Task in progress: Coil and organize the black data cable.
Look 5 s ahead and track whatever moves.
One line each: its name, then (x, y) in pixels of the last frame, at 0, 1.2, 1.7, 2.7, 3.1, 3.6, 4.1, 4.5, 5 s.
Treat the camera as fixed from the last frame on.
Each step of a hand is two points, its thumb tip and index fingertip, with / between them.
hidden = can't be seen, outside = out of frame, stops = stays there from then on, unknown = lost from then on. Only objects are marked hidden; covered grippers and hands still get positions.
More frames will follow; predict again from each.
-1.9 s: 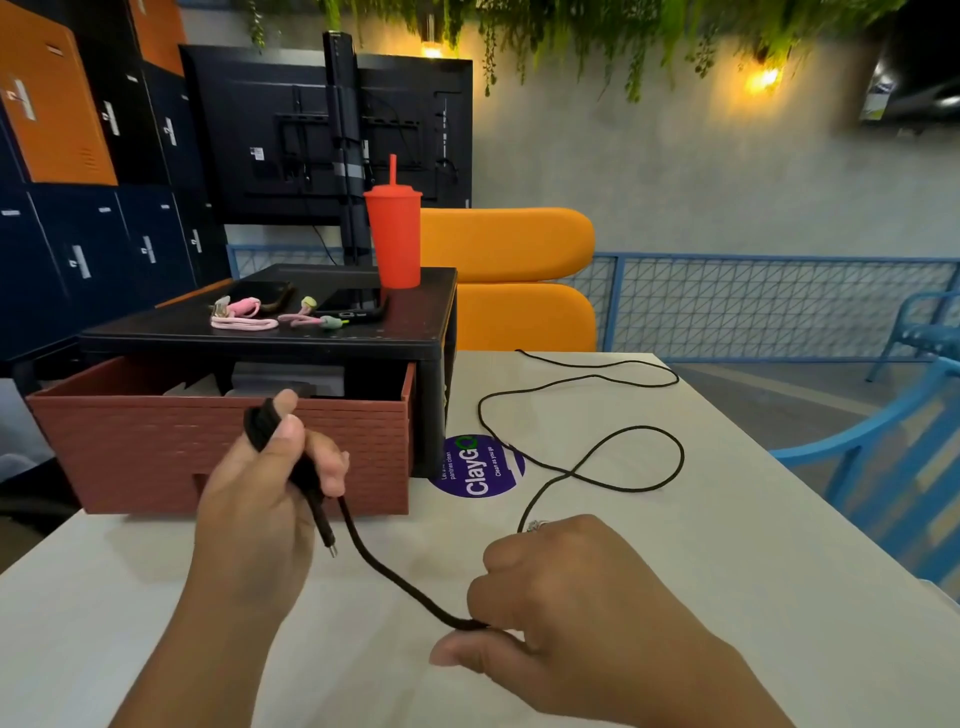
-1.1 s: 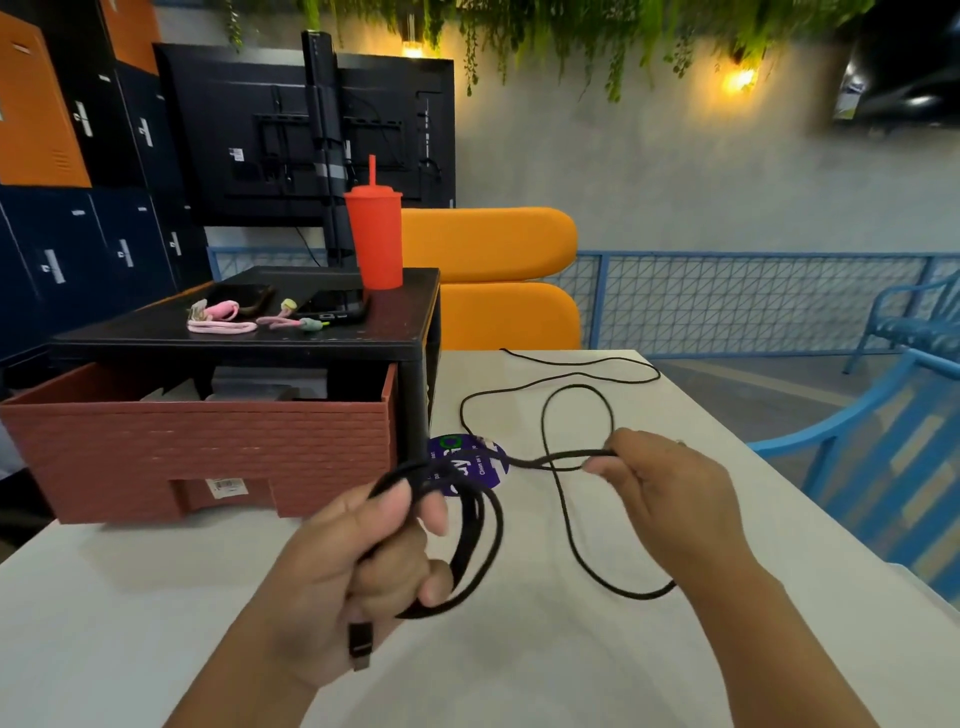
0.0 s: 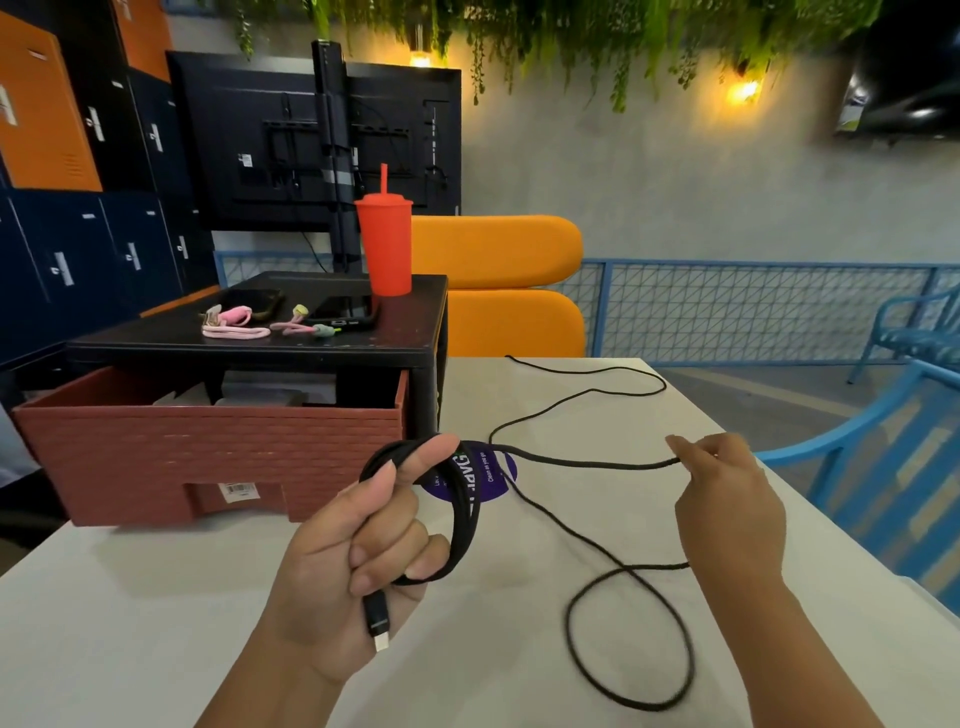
black data cable: (463, 495) (510, 626) (394, 467) (508, 525) (512, 535) (477, 527) (409, 479) stops
left hand: (399, 476)/(460, 452) (472, 504)/(499, 533) (293, 443)/(345, 423) (512, 539)/(517, 593) (523, 555)/(467, 621) (434, 502)/(481, 480) (333, 446)/(379, 427) (321, 448)/(362, 429) (326, 447)/(367, 426)
right hand: (704, 484)/(675, 436) (490, 486)/(455, 506) (461, 549)/(465, 571) (494, 554)/(497, 505) (489, 554)/(504, 577) (499, 519)/(511, 501) (594, 486)/(602, 485) (625, 473)/(617, 475) (585, 398)/(552, 380)

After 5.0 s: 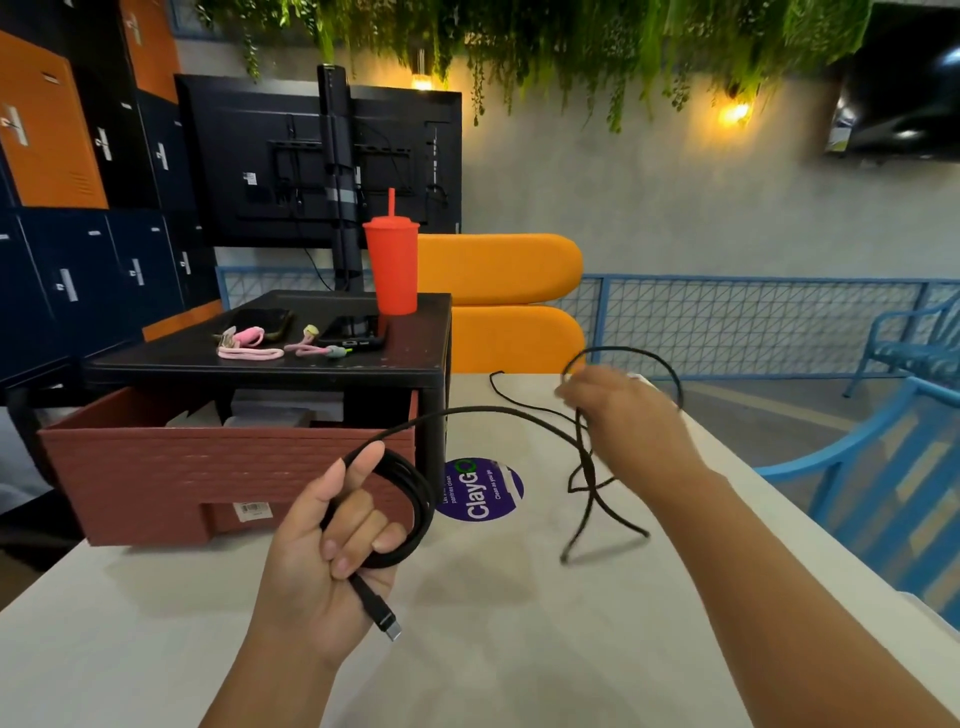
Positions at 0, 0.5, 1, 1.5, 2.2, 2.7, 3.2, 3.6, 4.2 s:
black data cable: (422, 495) (385, 483) (392, 491) (351, 475) (323, 468) (347, 473) (409, 488) (429, 508) (446, 516)
left hand: (352, 471)/(387, 449) (302, 465)/(335, 442) (316, 467)/(347, 441) (262, 454)/(294, 433) (230, 458)/(260, 433) (251, 459)/(286, 430) (330, 465)/(366, 439) (367, 480)/(417, 439) (474, 535)/(484, 524)
right hand: (593, 418)/(561, 401) (590, 568)/(560, 582) (567, 574)/(588, 597) (659, 609)/(639, 610) (746, 429)/(730, 409) (670, 520)/(610, 487) (473, 495)/(456, 476) (473, 577)/(479, 621) (478, 615)/(509, 641)

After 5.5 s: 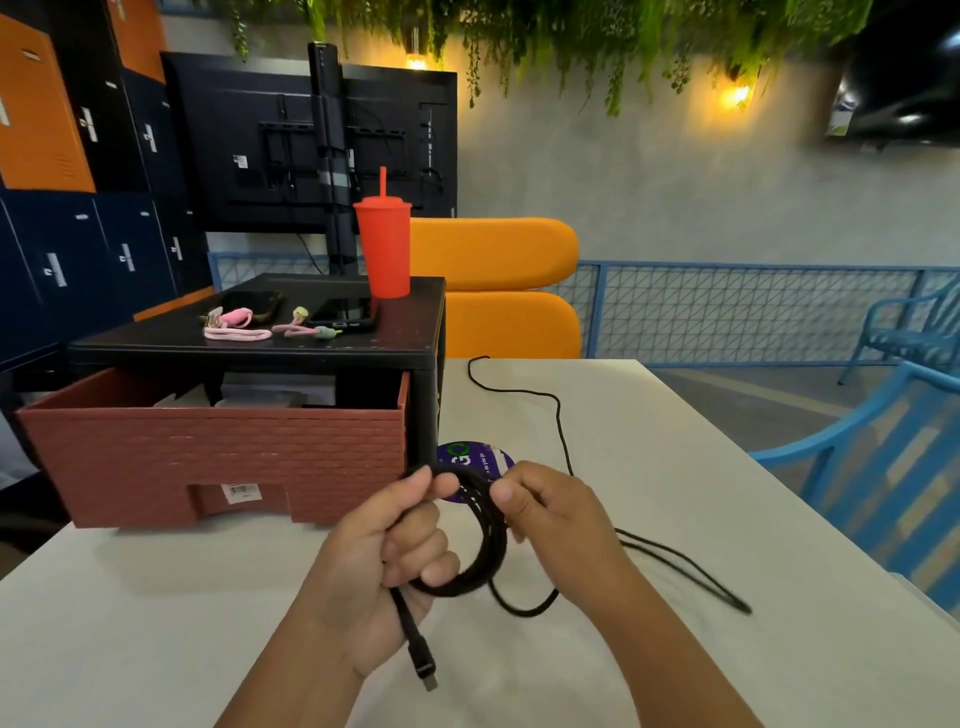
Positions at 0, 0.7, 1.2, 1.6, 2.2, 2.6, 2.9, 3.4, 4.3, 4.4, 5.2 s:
black data cable: (492, 533) (377, 461) (354, 460) (419, 483) (487, 532) (425, 488) (416, 471) (450, 496) (397, 485) (397, 484) (422, 493)
left hand: (453, 479)/(463, 496) (287, 440)/(313, 430) (261, 440)/(284, 428) (358, 448)/(381, 445) (459, 497)/(472, 509) (343, 446)/(402, 427) (443, 480)/(455, 452) (470, 495)/(473, 533) (341, 444)/(377, 459) (342, 445)/(377, 459) (377, 453)/(413, 475)
right hand: (477, 478)/(494, 517) (647, 473)/(623, 477) (638, 477)/(627, 456) (532, 448)/(566, 370) (513, 476)/(498, 470) (450, 539)/(469, 568) (431, 584)/(433, 596) (459, 528)/(484, 539) (672, 477)/(655, 475) (677, 475)/(664, 462) (591, 489)/(583, 435)

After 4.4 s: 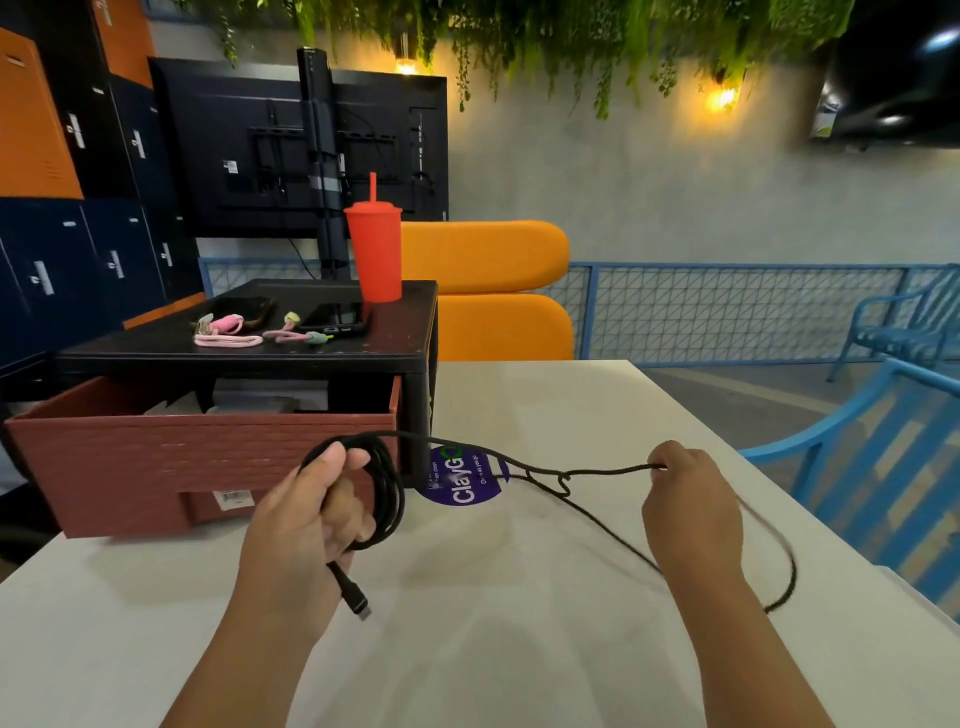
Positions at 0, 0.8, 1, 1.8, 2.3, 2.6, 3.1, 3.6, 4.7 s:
black data cable: (390, 488) (414, 496) (413, 502) (475, 541) (361, 419) (359, 424) (355, 462) (359, 466) (402, 466)
left hand: (334, 450)/(369, 463) (369, 458)/(405, 478) (375, 463)/(409, 481) (456, 514)/(478, 561) (317, 449)/(343, 468) (336, 446)/(361, 461) (360, 451)/(387, 468) (369, 457)/(383, 484) (396, 466)/(421, 485)
right hand: (666, 473)/(654, 461) (582, 489)/(574, 436) (560, 508)/(564, 439) (565, 438)/(552, 449) (719, 405)/(704, 400) (679, 426)/(670, 418) (552, 421)/(536, 416) (538, 512)/(535, 520) (543, 474)/(585, 497)

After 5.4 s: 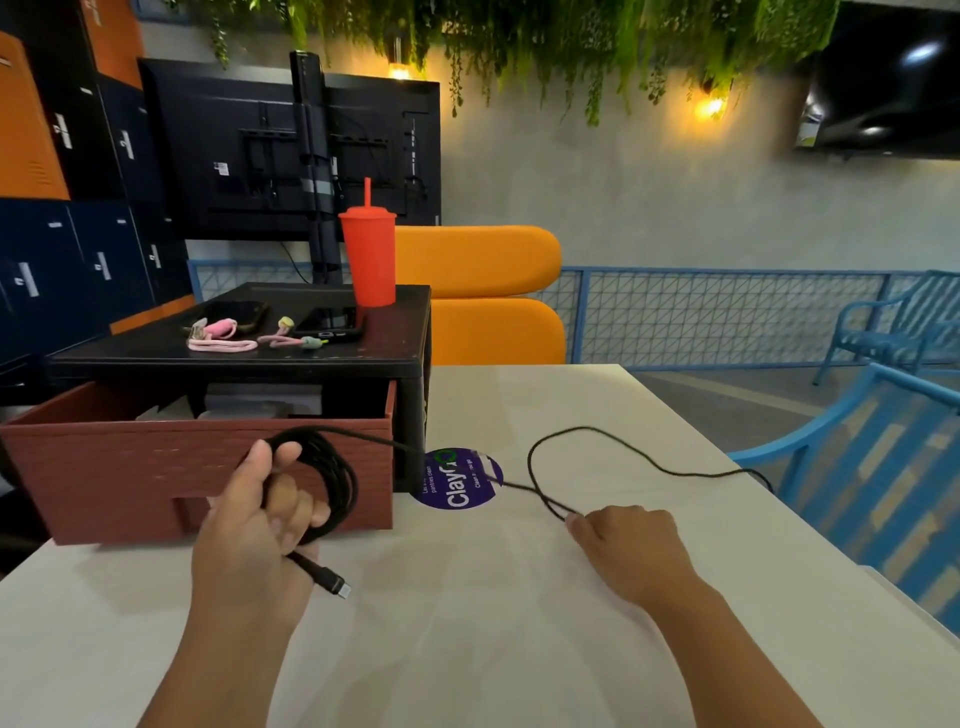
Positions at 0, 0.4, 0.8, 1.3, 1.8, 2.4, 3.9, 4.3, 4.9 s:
black data cable: (343, 480) (318, 480) (357, 486) (346, 480) (313, 483) (307, 492) (396, 495) (373, 478) (406, 488)
left hand: (260, 442)/(299, 448) (229, 443)/(264, 446) (285, 445)/(324, 453) (262, 461)/(286, 453) (224, 458)/(238, 462) (207, 469)/(236, 465) (330, 448)/(369, 458) (284, 456)/(310, 453) (329, 454)/(361, 459)
right hand: (576, 498)/(597, 549) (626, 507)/(640, 491) (500, 597)/(521, 545) (650, 480)/(641, 478) (681, 504)/(690, 512) (765, 481)/(774, 501) (595, 492)/(608, 527) (712, 504)/(702, 515) (606, 474)/(636, 402)

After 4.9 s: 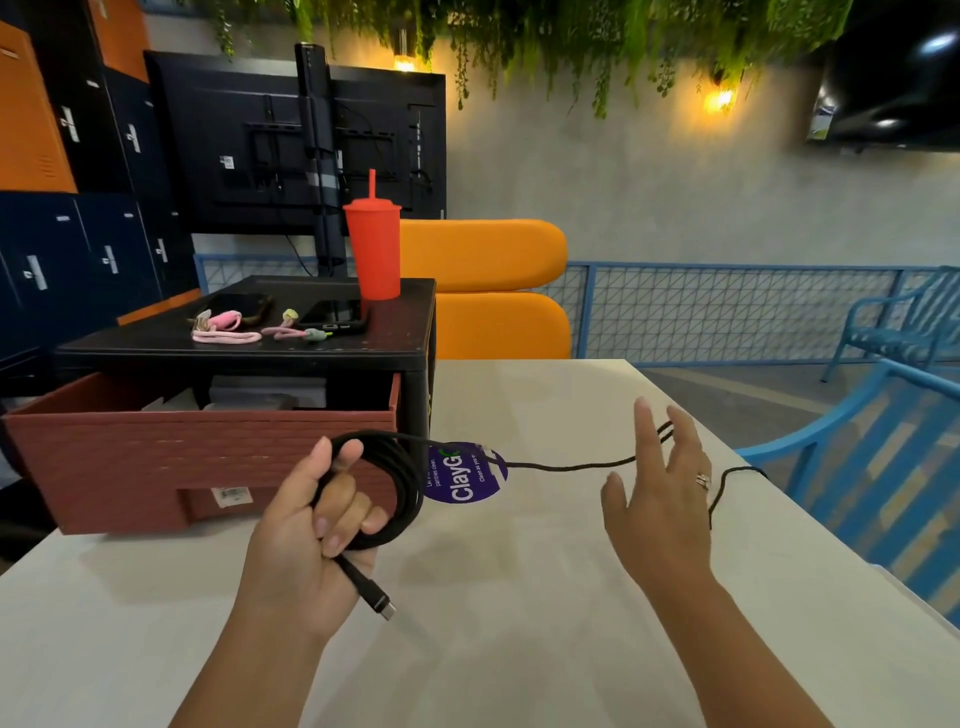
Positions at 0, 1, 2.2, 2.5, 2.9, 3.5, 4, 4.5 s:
black data cable: (410, 480) (310, 453) (492, 515) (469, 502) (419, 495) (427, 485) (477, 514) (511, 621)
left hand: (332, 446)/(364, 451) (195, 433)/(225, 434) (411, 463)/(452, 490) (384, 448)/(412, 483) (388, 462)/(418, 432) (457, 497)/(470, 488) (498, 518)/(510, 558) (486, 504)/(490, 573)
right hand: (612, 469)/(643, 396) (651, 505)/(630, 512) (512, 484)/(510, 533) (500, 484)/(512, 532) (437, 558)/(468, 585) (450, 579)/(462, 597) (468, 539)/(499, 489) (496, 491)/(480, 548)

